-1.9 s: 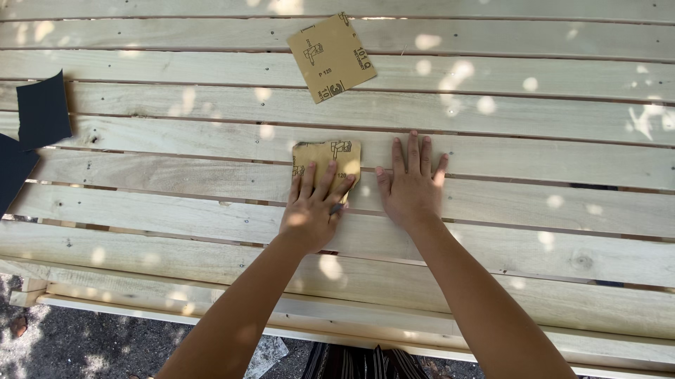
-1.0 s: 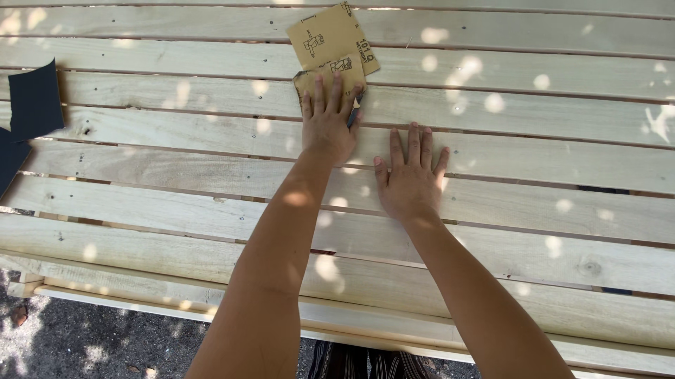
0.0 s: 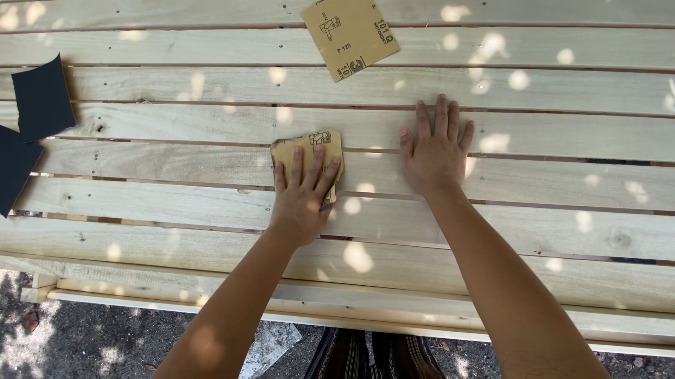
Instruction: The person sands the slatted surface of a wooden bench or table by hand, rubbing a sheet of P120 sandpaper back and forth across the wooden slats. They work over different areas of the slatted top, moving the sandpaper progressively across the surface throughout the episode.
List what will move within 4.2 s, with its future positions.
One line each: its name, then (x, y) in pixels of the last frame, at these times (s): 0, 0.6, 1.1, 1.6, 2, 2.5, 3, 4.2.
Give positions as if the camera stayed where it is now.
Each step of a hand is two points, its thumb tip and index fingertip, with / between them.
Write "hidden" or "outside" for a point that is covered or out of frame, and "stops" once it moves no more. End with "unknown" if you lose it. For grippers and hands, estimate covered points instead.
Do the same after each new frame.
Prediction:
worn tan sandpaper sheet with black grit side: (308, 167) (315, 126) (331, 75) (366, 129) (386, 151) (423, 36) (415, 89) (398, 122)
left hand: (339, 196)/(340, 154) (346, 158)/(349, 119) (364, 101)/(365, 70) (397, 157)/(400, 120) (411, 185)/(419, 142) (456, 63)/(455, 24) (437, 127)/(438, 84) (420, 157)/(421, 111)
right hand: (404, 129)/(423, 103) (403, 133)/(422, 105) (399, 132)/(416, 106) (440, 135)/(460, 107) (451, 115)/(465, 88) (459, 97)/(480, 76) (454, 101)/(468, 81) (452, 88)/(461, 63)

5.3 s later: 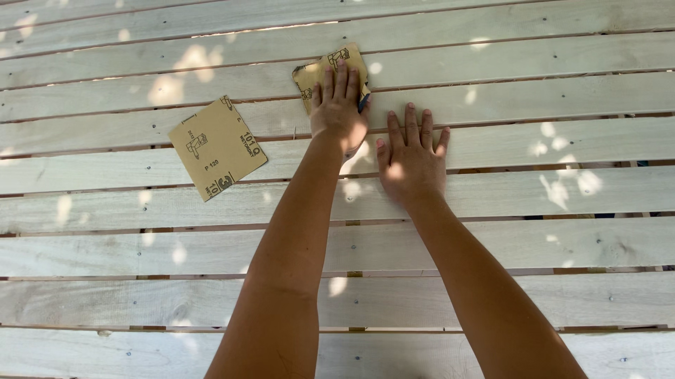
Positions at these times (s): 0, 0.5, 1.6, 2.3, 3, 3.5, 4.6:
worn tan sandpaper sheet with black grit side: (332, 81) (335, 144) (331, 183) (331, 191) (331, 187) (339, 106) (318, 111)
left hand: (369, 97)/(355, 63) (373, 173)/(362, 129) (363, 216)/(356, 166) (364, 220)/(357, 172) (362, 222)/(362, 178) (376, 130)/(367, 94) (354, 132)/(347, 99)

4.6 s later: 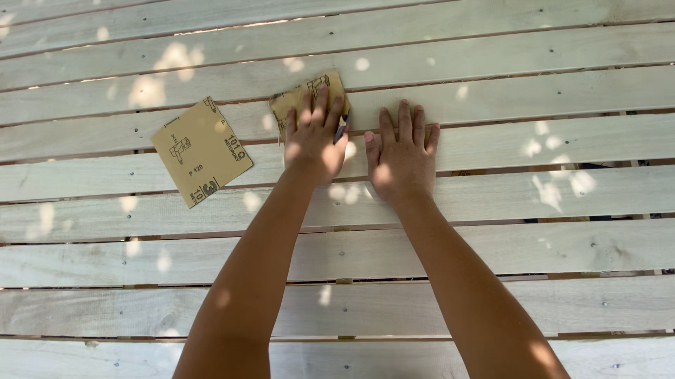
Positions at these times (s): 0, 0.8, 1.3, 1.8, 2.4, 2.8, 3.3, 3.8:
worn tan sandpaper sheet with black grit side: (310, 107) (302, 78) (310, 149) (309, 182) (314, 140) (312, 99) (321, 192) (323, 120)
left hand: (347, 129)/(339, 95) (343, 93)/(334, 63) (351, 171)/(349, 136) (346, 209)/(341, 165) (350, 167)/(346, 127) (351, 117)/(349, 82) (357, 225)/(362, 181) (359, 155)/(363, 112)
right hand: (370, 135)/(387, 109) (369, 125)/(387, 101) (370, 123)/(389, 99) (371, 119)/(388, 94) (370, 119)/(388, 93) (367, 123)/(386, 97) (370, 115)/(386, 94) (367, 115)/(384, 95)

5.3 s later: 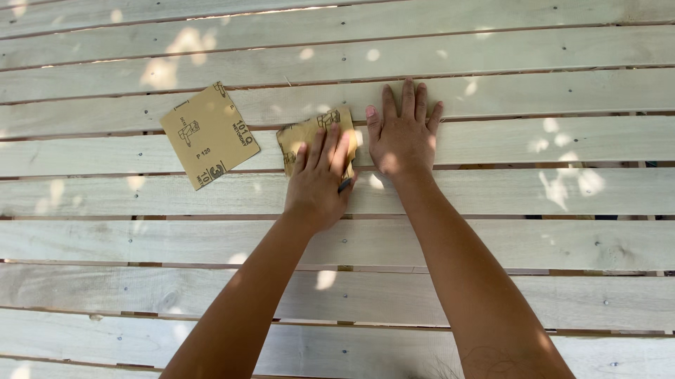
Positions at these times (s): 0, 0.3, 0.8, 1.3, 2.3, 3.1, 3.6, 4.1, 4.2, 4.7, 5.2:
worn tan sandpaper sheet with black grit side: (317, 148) (321, 92) (317, 163) (318, 89) (314, 158) (348, 150) (387, 149) (363, 111) (349, 147) (363, 125) (354, 120)
left hand: (355, 175)/(345, 131) (358, 114)/(346, 78) (354, 189)/(345, 146) (357, 110)/(341, 72) (348, 182)/(340, 143) (314, 150)/(326, 146) (342, 193)/(337, 157) (304, 149)/(289, 117) (294, 150)/(276, 121) (317, 152)/(299, 120) (308, 150)/(291, 119)
right hand: (369, 108)/(389, 86) (370, 113)/(390, 90) (372, 108)/(391, 85) (372, 111)/(391, 86) (369, 112)/(388, 84) (351, 179)/(335, 169) (378, 181)/(383, 140) (332, 137)/(351, 103) (318, 166)/(340, 128) (334, 140)/(355, 105) (324, 143)/(329, 111)

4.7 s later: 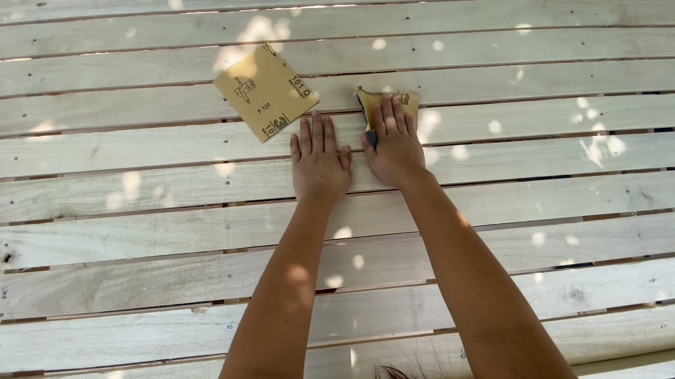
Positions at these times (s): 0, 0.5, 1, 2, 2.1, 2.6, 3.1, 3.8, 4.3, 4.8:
worn tan sandpaper sheet with black grit side: (388, 118) (380, 113) (381, 106) (392, 129) (390, 108) (380, 114) (383, 98) (399, 148) (391, 118) (385, 97)
left hand: (347, 145)/(325, 115) (340, 143)/(318, 114) (338, 145)/(317, 117) (340, 145)/(319, 116) (340, 145)/(319, 117) (333, 143)/(313, 116) stops
right hand: (363, 133)/(379, 100) (353, 136)/(353, 106) (352, 124)/(353, 95) (356, 148)/(363, 117) (352, 128)/(359, 97) (346, 131)/(355, 97) (346, 116)/(354, 86) (356, 164)/(368, 128) (349, 133)/(362, 99) (343, 109)/(357, 76)

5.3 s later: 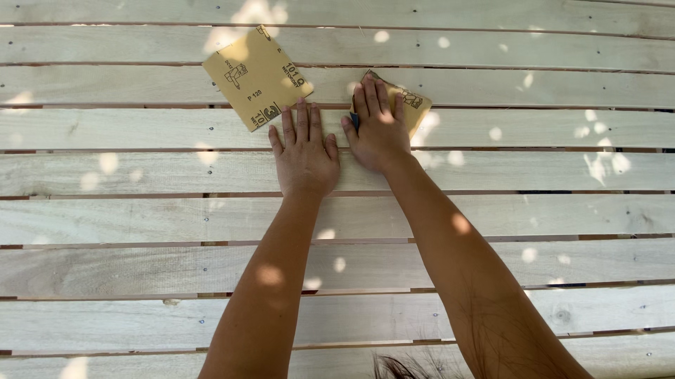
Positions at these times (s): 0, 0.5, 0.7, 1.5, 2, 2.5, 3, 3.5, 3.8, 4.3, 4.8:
worn tan sandpaper sheet with black grit side: (389, 108) (398, 159) (391, 92) (386, 108) (388, 89) (392, 135) (394, 179) (385, 91) (393, 170) (392, 127) (395, 70)
right hand: (344, 117)/(360, 84) (352, 175)/(365, 138) (343, 100)/(359, 68) (341, 118)/(357, 82) (340, 98)/(356, 66) (347, 152)/(360, 116) (351, 194)/(363, 155) (340, 101)/(355, 66) (351, 187)/(362, 149) (345, 141)/(357, 106) (349, 79)/(365, 46)

